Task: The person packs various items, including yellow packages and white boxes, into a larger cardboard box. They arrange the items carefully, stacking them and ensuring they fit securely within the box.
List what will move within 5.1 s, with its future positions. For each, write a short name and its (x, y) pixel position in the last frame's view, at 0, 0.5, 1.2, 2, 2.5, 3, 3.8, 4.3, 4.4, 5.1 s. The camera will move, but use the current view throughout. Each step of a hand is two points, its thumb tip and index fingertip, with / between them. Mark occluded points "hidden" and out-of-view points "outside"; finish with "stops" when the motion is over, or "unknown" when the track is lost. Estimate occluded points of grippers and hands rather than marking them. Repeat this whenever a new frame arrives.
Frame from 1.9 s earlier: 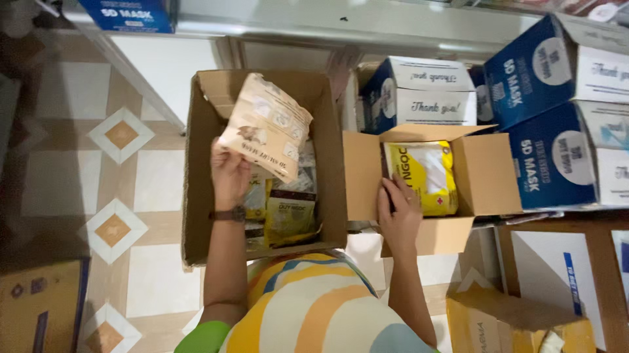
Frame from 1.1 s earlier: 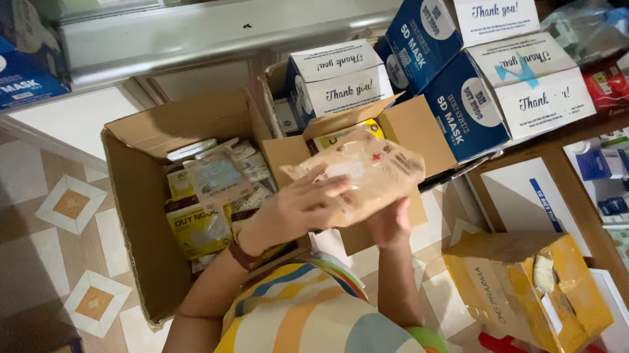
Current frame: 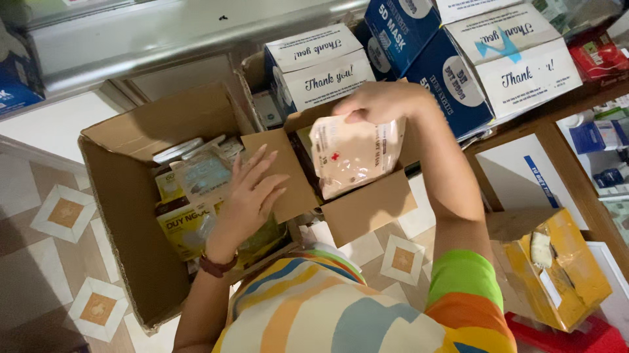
yellow Duy Ngoc mask pack: (261, 238) (261, 238) (261, 238) (261, 238) (255, 237) (190, 191) (311, 210) (363, 165) (358, 160) (355, 149)
left hand: (284, 189)/(284, 178) (281, 189)/(281, 178) (253, 180)/(254, 170) (245, 223)/(238, 217) (253, 226)/(237, 213) (187, 191)/(186, 186) (263, 183)/(271, 177) (263, 162)/(270, 151) (259, 163)/(265, 154) (252, 165)/(256, 156)
right hand: (347, 122)/(347, 121) (334, 123)/(319, 115) (332, 186)/(328, 151) (333, 178)/(328, 169) (328, 181)/(324, 171) (331, 184)/(328, 174) (357, 195)/(372, 164) (386, 180)/(387, 168) (378, 181)/(377, 166) (368, 178)/(372, 161)

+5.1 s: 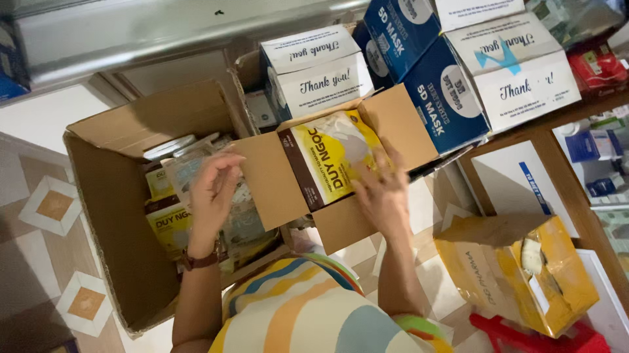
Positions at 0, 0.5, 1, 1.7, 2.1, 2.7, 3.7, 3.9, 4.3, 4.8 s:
yellow Duy Ngoc mask pack: (334, 157) (351, 168) (351, 168) (351, 168) (351, 168) hidden hidden hidden hidden hidden
blue and white 5D mask box: (334, 162) (334, 162) (335, 165) (338, 162) (338, 162) (331, 162) (321, 20) (323, 25) (313, 16) (313, 16)
left hand: (236, 169)/(240, 160) (252, 161)/(255, 151) (258, 130)/(279, 111) (301, 153)/(270, 106) (291, 175)/(301, 156) (324, 220)/(298, 169) (317, 69)/(253, 2) (322, 71)/(259, 16) (286, 108)/(235, 56) outside
right hand: (355, 182)/(359, 165) (392, 181)/(399, 169) (426, 181)/(425, 164) (454, 180)/(407, 164) (476, 179)/(456, 161) (363, 152)/(377, 143) outside outside outside (22, 84)/(23, 85)

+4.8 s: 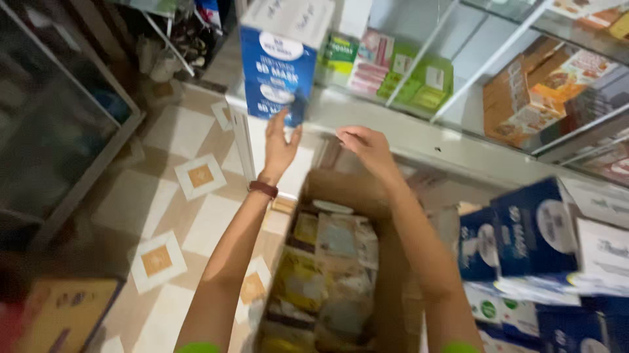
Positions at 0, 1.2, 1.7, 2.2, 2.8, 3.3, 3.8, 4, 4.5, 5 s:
blue and white 5D mask box: (285, 41) (349, 148) (374, 231) (413, 279) outside (531, 322) (518, 320) (510, 319) (507, 320) (504, 318)
left hand: (299, 129)/(285, 107) (303, 194)/(287, 169) (314, 227)/(321, 218) (347, 244)/(344, 243) (533, 306)/(521, 299) (488, 252)/(484, 250) (501, 314)/(508, 314) (510, 351)/(507, 329) (468, 287)/(498, 270) (477, 283)/(493, 248)
right hand: (346, 135)/(340, 132) (357, 228)/(373, 208) (373, 334)/(408, 303) (440, 322)/(480, 301) outside outside outside outside/(530, 335) outside/(595, 352) (555, 352)/(579, 338)

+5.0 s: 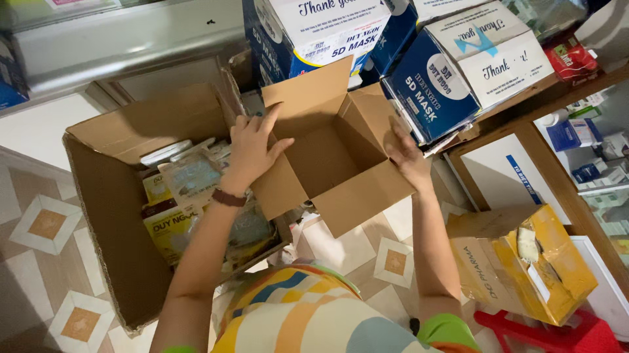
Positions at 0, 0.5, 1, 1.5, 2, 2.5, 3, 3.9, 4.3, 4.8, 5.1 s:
beige pack of blue masks: (251, 227) (251, 227) (251, 227) (251, 227) (263, 225) (226, 167) (300, 217) (346, 149) (334, 150) (329, 158) (329, 159)
left hand: (291, 143)/(278, 105) (286, 137)/(286, 107) (272, 144)/(271, 124) (213, 189)/(212, 194) (250, 213)/(250, 214) (187, 186)/(190, 183) (210, 215)/(212, 198) (282, 136)/(293, 97) (282, 136)/(291, 98) stops
right hand: (383, 144)/(392, 119) (376, 167)/(389, 135) (362, 179)/(379, 147) (288, 217)/(283, 206) (276, 227)/(271, 220) (298, 215)/(285, 215) (354, 218)/(356, 196) (372, 160)/(367, 139) (369, 163)/(366, 154) (356, 148)/(354, 143) (344, 172)/(335, 165)

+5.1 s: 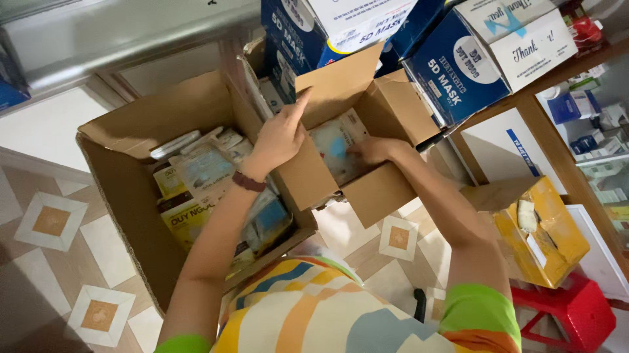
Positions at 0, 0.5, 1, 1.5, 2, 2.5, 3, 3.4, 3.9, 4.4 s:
beige pack of blue masks: (206, 171) (206, 171) (212, 172) (216, 165) (235, 105) (327, 105) (332, 106) (391, 144) (359, 131) (342, 153)
left hand: (300, 127)/(308, 88) (241, 122)/(247, 110) (204, 188)/(191, 193) (200, 170)/(201, 168) (214, 164)/(215, 145) (285, 127)/(300, 112) (291, 122)/(300, 99) (296, 114)/(307, 106) stops
right hand: (356, 160)/(345, 153) (327, 128)/(312, 97) (312, 143)/(313, 101) (311, 147)/(315, 104) (316, 145)/(317, 101) (390, 109)/(353, 98) (366, 114)/(366, 94) (444, 160)/(430, 135) (386, 104)/(382, 112) (332, 134)/(345, 140)

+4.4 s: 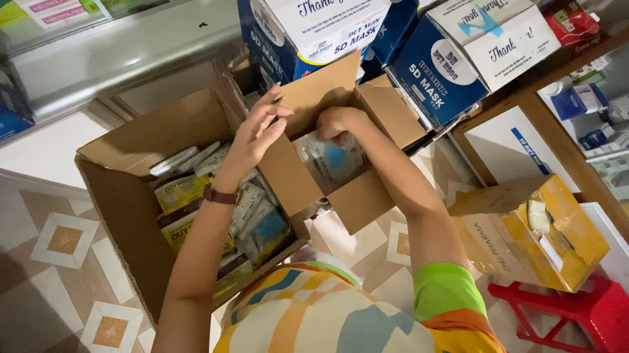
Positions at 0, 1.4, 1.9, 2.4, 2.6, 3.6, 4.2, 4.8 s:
yellow Duy Ngoc mask pack: (180, 231) (204, 229) (207, 219) (187, 204) (182, 177) (323, 140) (415, 88) (412, 98)
left hand: (282, 122)/(290, 113) (230, 220)/(201, 228) (237, 220)/(201, 211) (195, 201)/(178, 195) (174, 202)/(168, 179) (297, 130)/(302, 106) (271, 99)/(298, 93) (270, 100)/(296, 95)
right hand: (324, 138)/(337, 144) (319, 163)/(308, 108) (316, 166)/(309, 113) (313, 165)/(306, 115) (310, 164)/(305, 112) (345, 146)/(385, 108) (423, 120)/(427, 109) (426, 139)/(467, 99)

